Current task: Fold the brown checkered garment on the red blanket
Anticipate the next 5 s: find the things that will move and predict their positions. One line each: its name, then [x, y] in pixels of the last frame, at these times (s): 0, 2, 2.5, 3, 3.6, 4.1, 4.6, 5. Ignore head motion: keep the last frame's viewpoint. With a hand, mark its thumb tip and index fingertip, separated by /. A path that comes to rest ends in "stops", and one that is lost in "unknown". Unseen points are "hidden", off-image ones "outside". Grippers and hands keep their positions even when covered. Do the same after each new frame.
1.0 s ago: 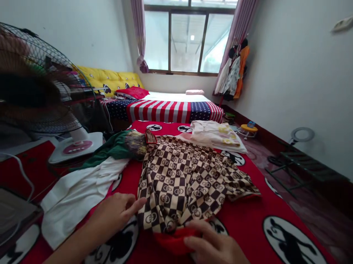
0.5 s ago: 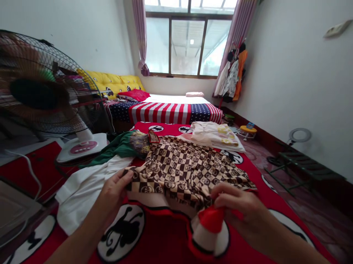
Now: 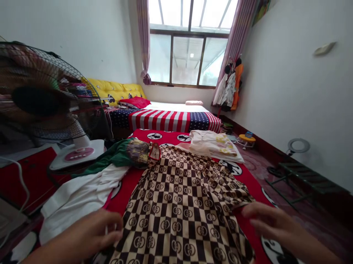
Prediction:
brown checkered and red shirt: [185, 205] [178, 207] [181, 216] [184, 205] [197, 197] [185, 194] [180, 192] [178, 192]
left hand: [124, 230]/[124, 228] [138, 216]/[143, 202] unknown
right hand: [242, 209]/[239, 208] [229, 231]/[219, 221] outside [279, 221]/[274, 220] [248, 172]/[244, 165] [185, 181]/[185, 170] [185, 181]/[186, 170] unknown

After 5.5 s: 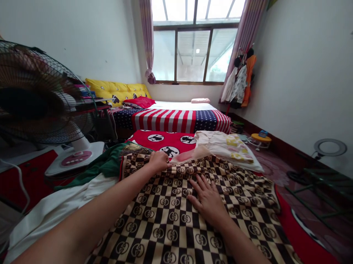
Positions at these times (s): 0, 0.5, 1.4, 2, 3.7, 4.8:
brown checkered and red shirt: [182, 207] [182, 204] [194, 198] [190, 198] [188, 237] [189, 206]
left hand: [173, 165]/[167, 163] [171, 151]/[172, 151] [185, 172]/[181, 159] [189, 176]/[180, 160] [167, 197]/[172, 185] [171, 151]/[172, 146]
right hand: [188, 195]/[189, 180] [189, 195]/[189, 179] [209, 161]/[215, 153] [211, 152]/[214, 148] unknown

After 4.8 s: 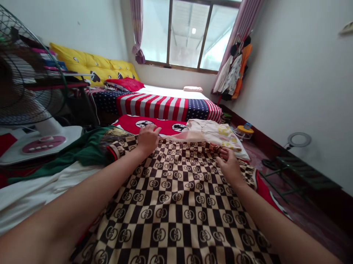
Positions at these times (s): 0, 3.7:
brown checkered and red shirt: [179, 192] [196, 226]
left hand: [162, 137]/[163, 132] outside
right hand: [215, 157]/[219, 149] [186, 160]/[191, 149]

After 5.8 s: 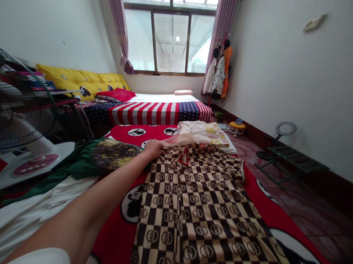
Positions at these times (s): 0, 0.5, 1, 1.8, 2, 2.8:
brown checkered and red shirt: [196, 194] [195, 199] [193, 201] [198, 192] [199, 193] [190, 206]
left hand: [164, 151]/[162, 151] [171, 156]/[170, 159] [170, 183]/[171, 167] [172, 161]/[171, 152] [171, 161]/[169, 151] [214, 245]/[216, 237]

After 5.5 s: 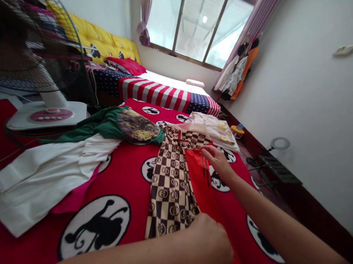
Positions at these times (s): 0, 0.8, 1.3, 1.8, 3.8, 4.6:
brown checkered and red shirt: [185, 180] [192, 196] [186, 193] [188, 192] [189, 188] [185, 189]
right hand: [201, 150]/[199, 150] outside/[228, 255] outside outside/[218, 255] [206, 169]/[204, 167] [214, 172]/[215, 172]

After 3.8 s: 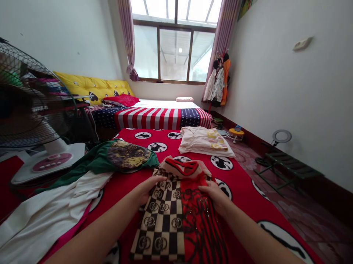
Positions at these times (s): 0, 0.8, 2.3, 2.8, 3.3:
left hand: [169, 178]/[173, 181] [161, 179]/[153, 177] [167, 167]/[165, 164] [178, 177]/[182, 167] [179, 183]/[177, 168]
right hand: [195, 185]/[194, 182] [206, 185]/[210, 185] [202, 171]/[200, 172] [189, 179]/[187, 166] [188, 187]/[189, 171]

